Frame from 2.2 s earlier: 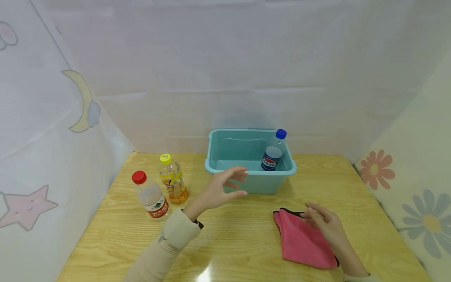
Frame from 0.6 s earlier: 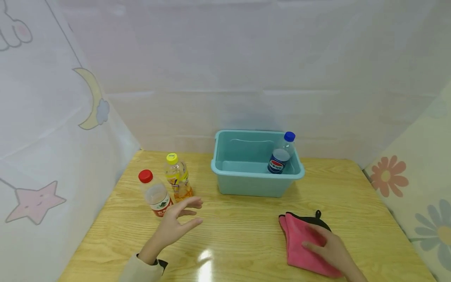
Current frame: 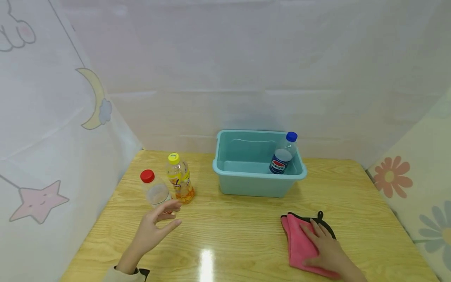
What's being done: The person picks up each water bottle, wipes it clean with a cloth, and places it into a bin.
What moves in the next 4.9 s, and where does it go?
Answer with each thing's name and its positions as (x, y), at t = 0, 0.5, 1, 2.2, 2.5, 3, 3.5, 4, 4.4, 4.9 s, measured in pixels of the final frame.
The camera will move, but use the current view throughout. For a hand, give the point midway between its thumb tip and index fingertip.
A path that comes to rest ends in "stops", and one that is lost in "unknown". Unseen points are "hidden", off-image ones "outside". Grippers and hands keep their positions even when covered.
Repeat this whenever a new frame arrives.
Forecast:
clear water bottle with red cap: (157, 193) (157, 193) (157, 193) (160, 195) (160, 195) (159, 194) (168, 198) (179, 197) (189, 197) (200, 198)
pink cloth with black trim: (309, 244) (309, 244) (307, 244) (306, 241) (307, 241) (306, 239) (308, 235) (307, 231) (308, 228) (307, 223)
left hand: (184, 213) (161, 211) (140, 197) (157, 195) (157, 194) (156, 193) (166, 198) (177, 199) (189, 198) (200, 200)
right hand: (306, 246) (304, 247) (304, 247) (305, 243) (305, 242) (306, 240) (308, 234) (309, 229) (311, 225) (311, 219)

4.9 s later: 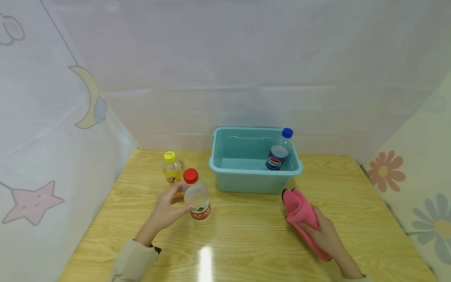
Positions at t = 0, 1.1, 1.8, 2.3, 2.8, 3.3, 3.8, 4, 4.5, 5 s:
clear water bottle with red cap: (197, 196) (218, 200) (231, 202) (240, 206) stops
pink cloth with black trim: (303, 218) (297, 206) (288, 200) (280, 200) (271, 202) (266, 204) (262, 206) (260, 207) (258, 209) (257, 215)
left hand: (197, 197) (219, 198) (234, 199) (243, 204) stops
right hand: (307, 214) (307, 203) (297, 199) (289, 199) (278, 201) (271, 203) (264, 209) (263, 212) (261, 214) (259, 217)

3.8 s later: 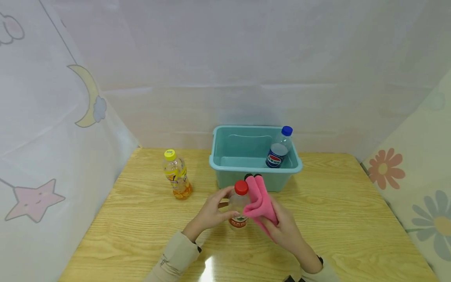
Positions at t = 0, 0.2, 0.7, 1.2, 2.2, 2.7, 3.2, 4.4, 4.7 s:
pink cloth with black trim: (261, 204) (260, 205) (258, 207) (257, 213) (257, 219) (262, 215) (263, 207) (255, 204) (255, 205)

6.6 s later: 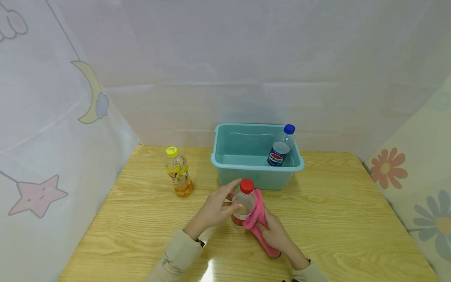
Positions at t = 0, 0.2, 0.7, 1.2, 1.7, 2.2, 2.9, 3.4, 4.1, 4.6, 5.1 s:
pink cloth with black trim: (258, 218) (258, 218) (262, 217) (267, 210) (268, 208) (262, 205) (259, 204) (257, 205) (258, 212) (258, 216) (263, 216)
right hand: (260, 214) (261, 214) (266, 212) (271, 210) (271, 211) (265, 209) (261, 208) (260, 208) (260, 213) (260, 213) (267, 212)

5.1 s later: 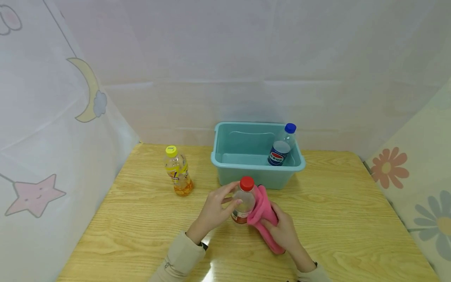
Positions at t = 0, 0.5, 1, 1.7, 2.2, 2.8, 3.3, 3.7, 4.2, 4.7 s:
pink cloth with black trim: (264, 215) (268, 212) (271, 209) (266, 206) (263, 207) (261, 211) (261, 215) (261, 218) (260, 224) (261, 228)
right hand: (268, 211) (274, 207) (277, 202) (269, 199) (266, 199) (261, 201) (261, 202) (260, 207) (258, 212) (259, 218)

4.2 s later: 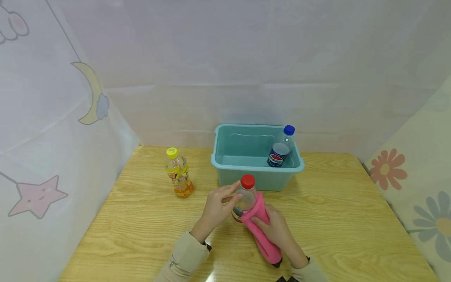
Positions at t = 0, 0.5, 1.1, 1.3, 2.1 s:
pink cloth with black trim: (260, 225) (261, 229) (262, 232) (264, 231) (270, 224)
right hand: (258, 213) (259, 219) (259, 217) (260, 217) (268, 212)

